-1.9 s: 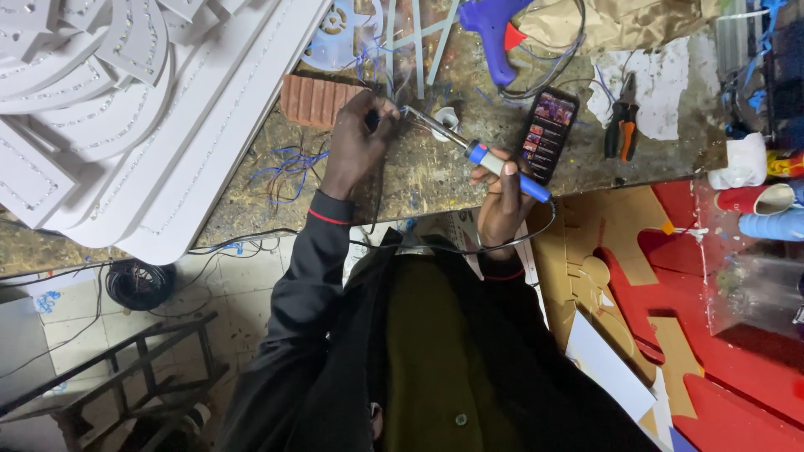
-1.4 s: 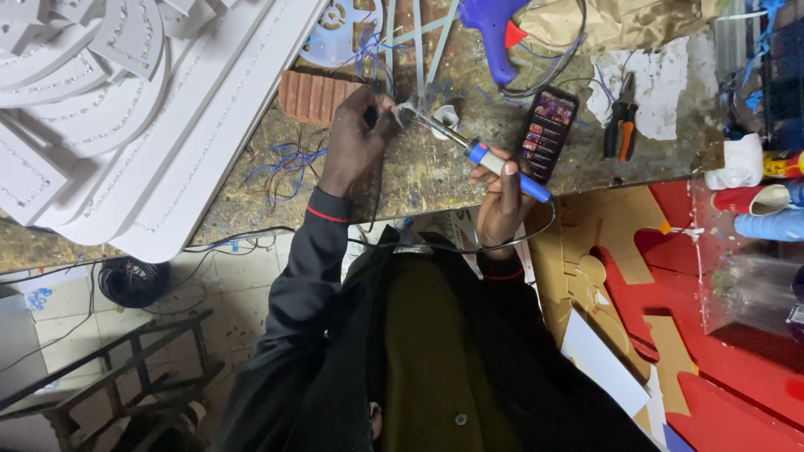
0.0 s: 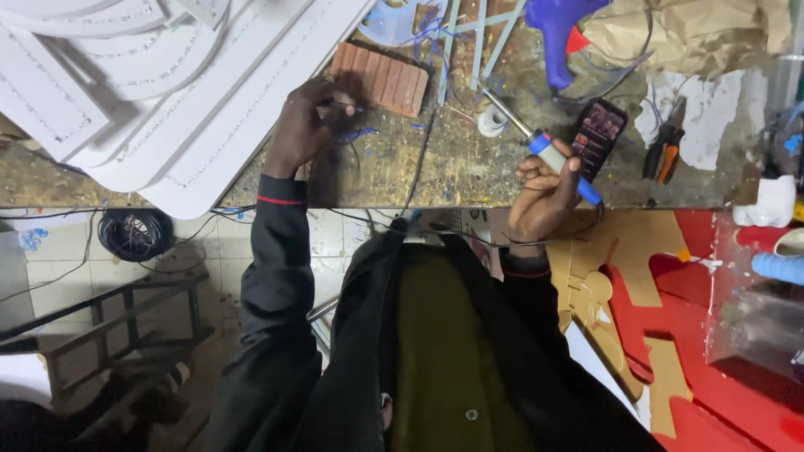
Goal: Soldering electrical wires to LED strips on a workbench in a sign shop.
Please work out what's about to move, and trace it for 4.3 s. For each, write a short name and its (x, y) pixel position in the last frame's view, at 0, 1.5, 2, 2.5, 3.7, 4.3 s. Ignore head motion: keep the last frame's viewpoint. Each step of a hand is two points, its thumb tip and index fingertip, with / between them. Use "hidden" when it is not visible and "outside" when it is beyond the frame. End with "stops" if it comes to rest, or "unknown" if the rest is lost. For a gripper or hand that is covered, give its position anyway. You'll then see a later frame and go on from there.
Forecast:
soldering iron with blue and grey handle: (540, 146) (578, 163) (545, 139) (510, 118) (539, 151) (517, 173)
short blue wire: hidden (452, 16) (408, 68) (442, 141) (412, 111) (440, 111)
left hand: (347, 106)/(351, 107) (436, 37)/(449, 25) (399, 70)/(413, 60) (432, 138)/(438, 135) (417, 114)/(418, 110) (443, 105)/(436, 103)
right hand: (576, 165)/(553, 143) (611, 188)/(589, 162) (580, 159)/(558, 137) (496, 164)/(502, 138) (531, 185)/(548, 154) (533, 199)/(534, 179)

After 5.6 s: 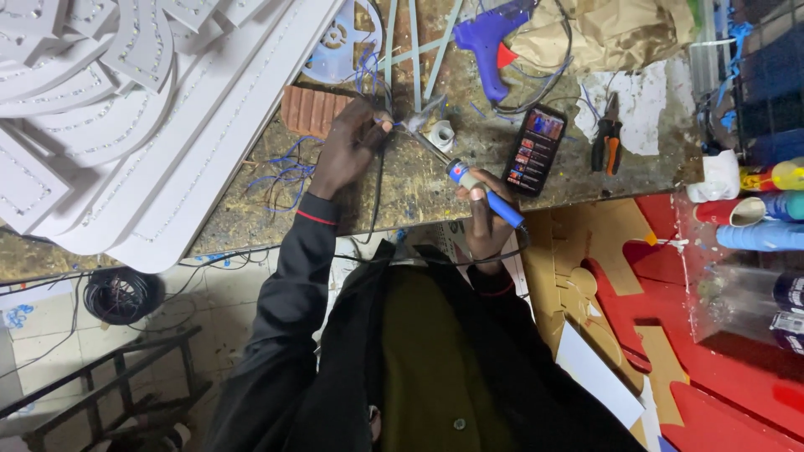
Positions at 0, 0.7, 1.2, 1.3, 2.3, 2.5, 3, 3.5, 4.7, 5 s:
soldering iron with blue and grey handle: (459, 171) (458, 170) (465, 169) (467, 165) (480, 148) (483, 146) (501, 165) (488, 160) (468, 176) (463, 173)
short blue wire: (383, 124) (383, 125) (379, 126) (371, 127) (301, 140) hidden hidden hidden hidden hidden
short blue wire: hidden hidden hidden hidden hidden hidden hidden (378, 61) (379, 127) (385, 127)
left hand: (387, 125)/(384, 122) (389, 125)/(390, 123) (381, 124)/(380, 120) (373, 123)/(373, 119) (313, 141)/(299, 109) (294, 139)/(282, 110) (374, 109)/(374, 110) (399, 86)/(383, 88) (384, 123)/(385, 121) (392, 128)/(390, 123)
right hand: (477, 192)/(472, 174) (478, 191)/(473, 173) (487, 189)/(483, 170) (488, 187)/(485, 168) (502, 166)/(495, 148) (507, 163)/(500, 146) (524, 183)/(518, 164) (510, 180)/(503, 161) (493, 190)/(491, 174) (487, 192)/(485, 176)

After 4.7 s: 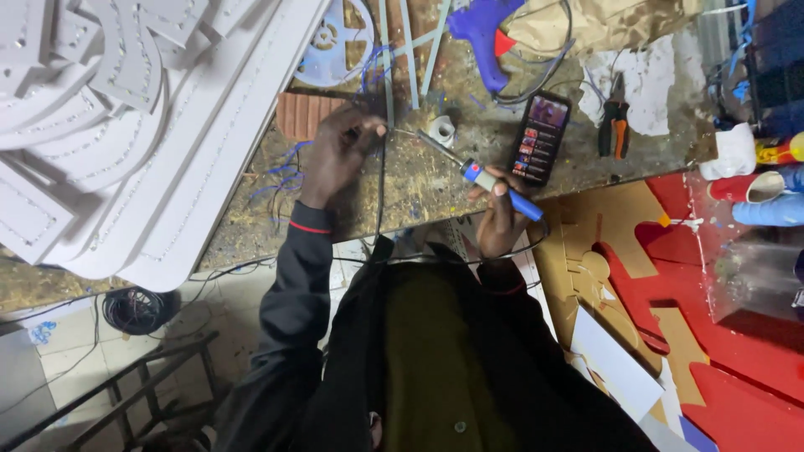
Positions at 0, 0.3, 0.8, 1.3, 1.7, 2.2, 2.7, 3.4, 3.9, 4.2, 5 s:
soldering iron with blue and grey handle: (472, 172) (467, 169) (464, 168) (466, 167) (466, 169) (467, 169) (464, 167) (471, 164) (479, 154) (504, 149) (510, 154)
short blue wire: (378, 129) (384, 128) (386, 127) (385, 126) (385, 128) (386, 128) (385, 128) (365, 128) (300, 144) hidden hidden
left hand: (383, 124)/(383, 122) (391, 128)/(389, 124) (393, 128)/(392, 125) (393, 128)/(389, 127) (395, 129)/(392, 125) (395, 130)/(393, 124) (392, 129)/(392, 126) (372, 129)/(370, 124) (305, 148)/(303, 139) (346, 111)/(357, 103) (389, 74)/(382, 72)
right hand: (499, 184)/(496, 168) (493, 187)/(490, 170) (491, 184)/(486, 168) (491, 183)/(485, 166) (490, 183)/(486, 167) (493, 183)/(487, 166) (490, 182)/(485, 167) (496, 180)/(496, 167) (508, 167)/(500, 151) (523, 168)/(522, 149) (528, 177)/(524, 158)

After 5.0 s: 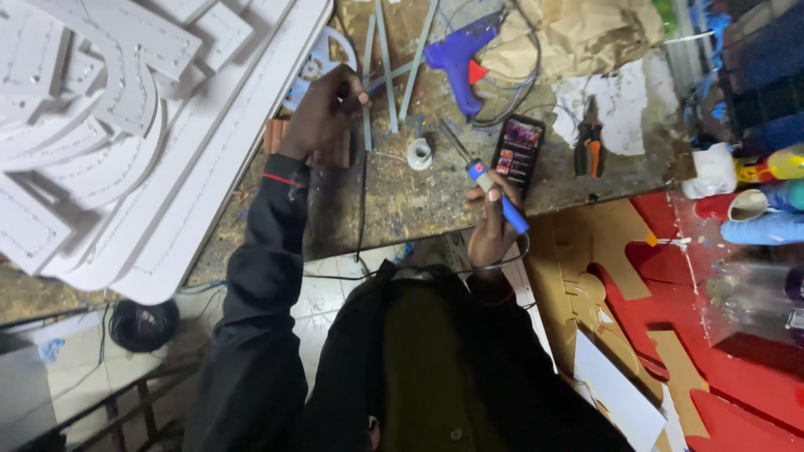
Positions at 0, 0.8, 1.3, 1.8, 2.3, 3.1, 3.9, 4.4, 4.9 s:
soldering iron with blue and grey handle: (477, 171) (436, 170) (433, 188) stops
short blue wire: (367, 90) (332, 135) (351, 147) (356, 148) stops
left hand: (363, 98)/(356, 97) (325, 138)/(326, 140) (353, 143)/(354, 146) (358, 141)/(359, 143) (360, 145)/(359, 148) stops
right hand: (495, 192)/(492, 174) (458, 189)/(454, 171) (458, 203)/(455, 187) (455, 203)/(450, 188) (457, 204)/(452, 189) (452, 205)/(448, 188) (453, 202)/(448, 188) (454, 203)/(449, 188) (460, 203)/(459, 187)

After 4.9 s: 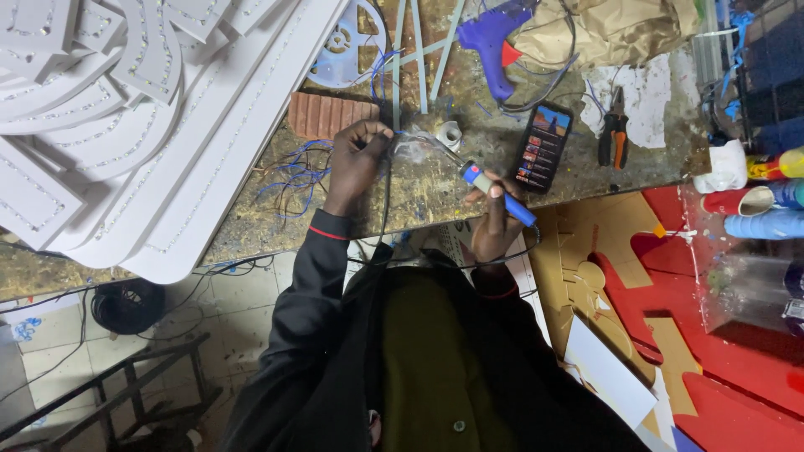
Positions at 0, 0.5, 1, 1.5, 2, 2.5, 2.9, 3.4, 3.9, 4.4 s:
soldering iron with blue and grey handle: (472, 173) (471, 169) (477, 163) (496, 157) (510, 151) (487, 153) (472, 168) (470, 173) stops
short blue wire: (388, 133) (324, 121) (329, 158) hidden hidden hidden hidden hidden hidden hidden
short blue wire: hidden hidden hidden hidden (392, 56) (359, 129) (388, 164) stops
left hand: (390, 129)/(389, 133) (315, 127)/(315, 124) (330, 162)/(326, 156) (371, 126)/(365, 120) (404, 93)/(399, 83) (359, 85)/(358, 86) (393, 133)/(394, 134) (387, 135)/(390, 134) (387, 136)/(389, 140) (392, 135)/(391, 141)
right hand: (496, 190)/(495, 174) (495, 184)/(494, 172) (504, 178)/(497, 164) (521, 173)/(515, 157) (531, 170)/(526, 155) (513, 168)/(508, 156) (499, 181)/(495, 171) (496, 185)/(493, 176) stops

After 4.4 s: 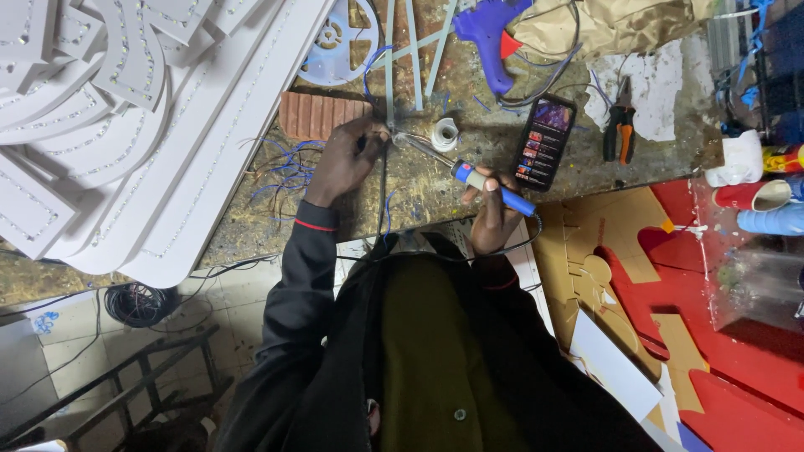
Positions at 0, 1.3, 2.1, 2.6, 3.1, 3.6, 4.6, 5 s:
soldering iron with blue and grey handle: (464, 171) (467, 168) (469, 163) (492, 153) (465, 132) (445, 143) (464, 179) (459, 187)
short blue wire: (383, 164) (383, 163) (386, 205) (390, 170) (392, 163) (378, 160) (367, 145) (372, 136)
left hand: (384, 134)/(384, 139) (379, 132)/(384, 134) (378, 182)/(375, 170) (378, 160)/(374, 155) (350, 148)/(345, 151) (320, 143)/(306, 141) (364, 147)/(365, 150) (377, 137)/(369, 137)
right hand: (491, 183)/(486, 174) (492, 182)/(492, 173) (500, 173)/(489, 160) (509, 176)/(509, 159) (436, 168)/(445, 152) (429, 175)/(436, 171) (479, 206)/(482, 183) (480, 203)/(479, 186)

